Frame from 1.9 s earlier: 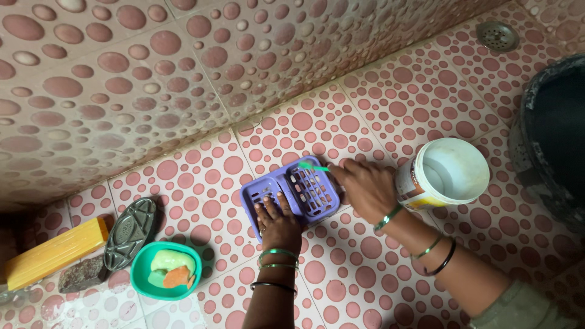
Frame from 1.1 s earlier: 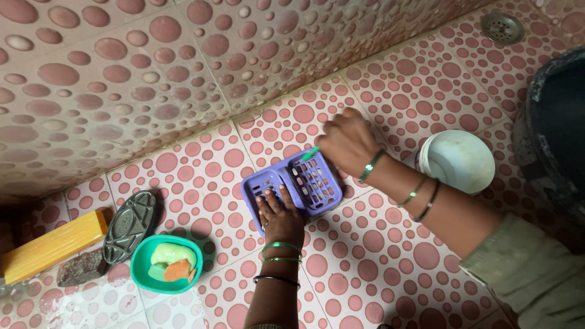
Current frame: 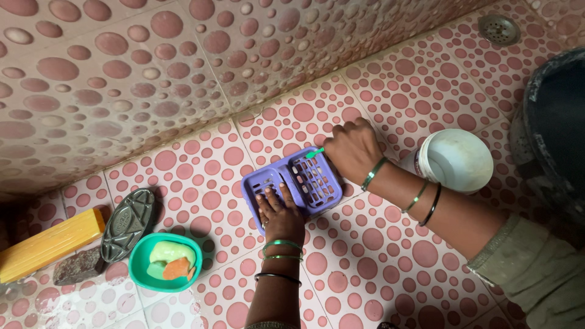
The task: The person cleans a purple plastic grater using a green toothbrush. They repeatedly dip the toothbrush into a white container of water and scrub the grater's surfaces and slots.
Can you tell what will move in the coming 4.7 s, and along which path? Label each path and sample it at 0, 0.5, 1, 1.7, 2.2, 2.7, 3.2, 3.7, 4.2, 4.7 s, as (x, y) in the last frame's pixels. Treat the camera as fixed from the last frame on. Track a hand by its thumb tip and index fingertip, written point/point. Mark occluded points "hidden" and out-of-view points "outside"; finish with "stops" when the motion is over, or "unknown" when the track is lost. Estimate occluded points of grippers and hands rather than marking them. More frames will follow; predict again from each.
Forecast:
green toothbrush: (318, 152) (339, 164) (338, 182) (347, 204) (349, 211) (344, 211) (329, 217) (336, 216) (345, 198) (347, 204)
right hand: (333, 149)/(335, 150) (368, 174)/(360, 165) (364, 197)/(355, 193) (372, 232)/(365, 213) (371, 236)/(369, 228) (366, 229)/(360, 224) (345, 238)/(340, 233) (356, 238)/(349, 223) (373, 224)/(365, 206) (374, 229)/(367, 211)

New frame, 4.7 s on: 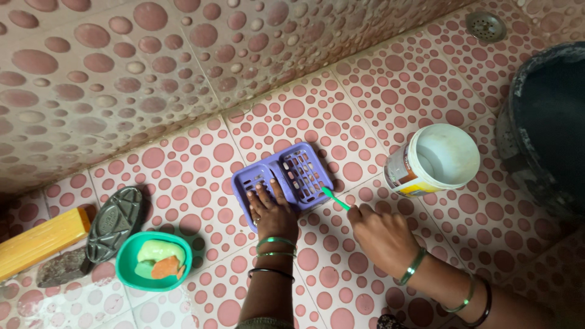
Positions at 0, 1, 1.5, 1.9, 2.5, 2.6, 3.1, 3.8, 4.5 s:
green toothbrush: (338, 201) (340, 187) (323, 168) (310, 165) (287, 184) (282, 189) (267, 181) (260, 181) (249, 176)
purple slotted plastic tray: (282, 185) (285, 183) (283, 183) (284, 183) (282, 184) (281, 184) (277, 184) (268, 186) (267, 203)
left hand: (300, 210)/(270, 182) (297, 208)/(271, 181) (297, 207)/(271, 180) (298, 208)/(271, 180) (295, 214)/(271, 186) (285, 215)/(269, 189) (256, 224)/(257, 217) (258, 227)/(256, 209) (257, 231)/(262, 218)
right hand: (365, 225)/(358, 208) (369, 209)/(364, 199) (345, 188)/(338, 171) (330, 186)/(328, 177) (308, 195)/(298, 182) (303, 200)/(290, 188) (290, 207)/(286, 199) (278, 207)/(272, 196) (257, 160)/(259, 160)

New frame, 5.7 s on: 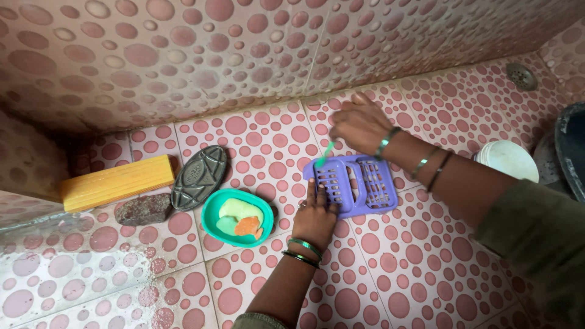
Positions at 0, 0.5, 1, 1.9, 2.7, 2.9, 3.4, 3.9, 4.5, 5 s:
green toothbrush: (326, 153) (340, 154) (352, 157) (340, 193) (292, 229) (262, 230) (258, 216) (255, 217) (254, 210) (256, 208)
left hand: (327, 215)/(331, 204) (328, 214)/(329, 203) (327, 214)/(329, 204) (327, 213)/(327, 207) (246, 242)/(231, 218) (246, 240)/(208, 209) (248, 241)/(205, 207) stops
right hand: (346, 136)/(337, 140) (357, 142)/(353, 143) (371, 152)/(369, 154) (362, 217)/(353, 205) (315, 245)/(301, 229) (297, 242)/(281, 233) (293, 229)/(278, 220) (294, 227)/(274, 220) (293, 212)/(273, 208) (287, 205)/(272, 204)

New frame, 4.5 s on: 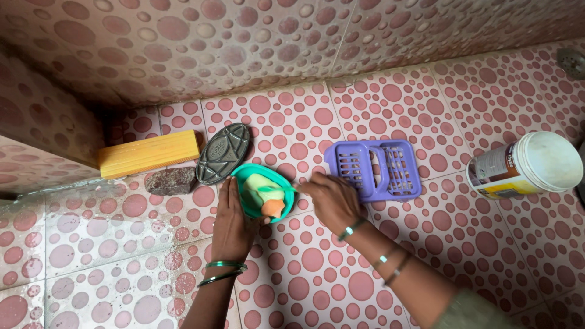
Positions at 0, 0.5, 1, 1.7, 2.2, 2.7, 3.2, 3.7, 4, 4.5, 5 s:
green toothbrush: (279, 189) (281, 187) (355, 164) (361, 178) (364, 175) (367, 168) (348, 174) (364, 180) (359, 192) (374, 188) (362, 199)
left hand: (266, 219)/(232, 179) (267, 219)/(233, 178) (265, 216)/(235, 173) (342, 204)/(352, 176) (343, 203)/(348, 189) (342, 205)/(346, 193) (341, 205)/(346, 188) (339, 205)/(344, 188) stops
right hand: (318, 193)/(298, 188) (312, 186)/(297, 184) (370, 190)/(364, 168) (383, 213)/(373, 194) (380, 203)/(371, 186) (370, 190)/(372, 192) (368, 208)/(363, 190) (379, 202)/(380, 207) (378, 215)/(370, 198) (390, 216)/(382, 200) (388, 234)/(381, 221)

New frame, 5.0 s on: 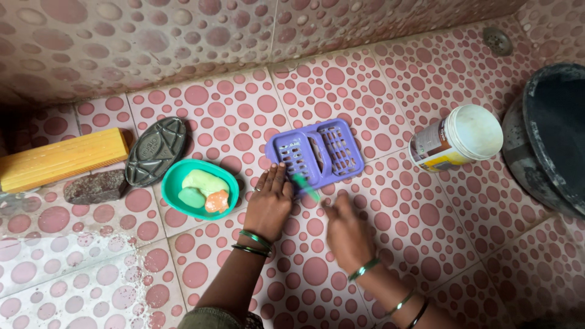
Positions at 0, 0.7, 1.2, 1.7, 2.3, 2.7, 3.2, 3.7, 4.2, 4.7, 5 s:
green toothbrush: (308, 188) (325, 188) (318, 195) (304, 188) (308, 150) (305, 158) (292, 169) (308, 176) (306, 184) (306, 191) (308, 190)
left hand: (285, 194)/(285, 179) (284, 197)/(285, 182) (282, 203)/(281, 176) (287, 212)/(282, 177) (290, 208)/(283, 175) (292, 207)/(284, 176) (290, 209)/(283, 177) stops
right hand: (335, 221)/(328, 208) (349, 219)/(339, 202) (342, 231)/(327, 206) (333, 229)/(315, 203) (321, 200)/(316, 167) (324, 199)/(313, 170) (318, 214)/(306, 181) (328, 215)/(314, 185) (335, 225)/(322, 201) (338, 226)/(321, 204) (340, 225)/(325, 201)

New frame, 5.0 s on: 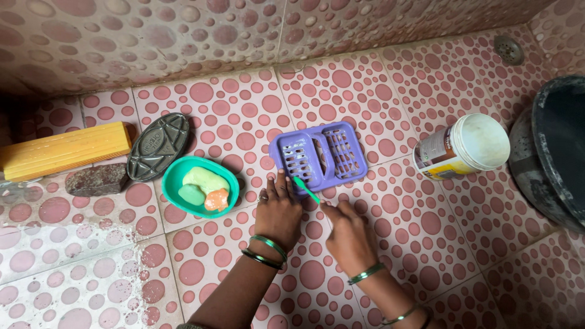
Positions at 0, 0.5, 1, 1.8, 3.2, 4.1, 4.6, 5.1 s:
green toothbrush: (309, 191) (319, 187) (322, 186) (304, 159) (319, 175) (307, 183) (300, 178) (286, 161)
right hand: (340, 227)/(326, 202) (346, 227)/(333, 200) (346, 225)/(332, 198) (318, 188)/(319, 193) (337, 217)/(326, 188) (334, 215)/(317, 193) (327, 211)/(309, 187) (317, 194)/(299, 170)

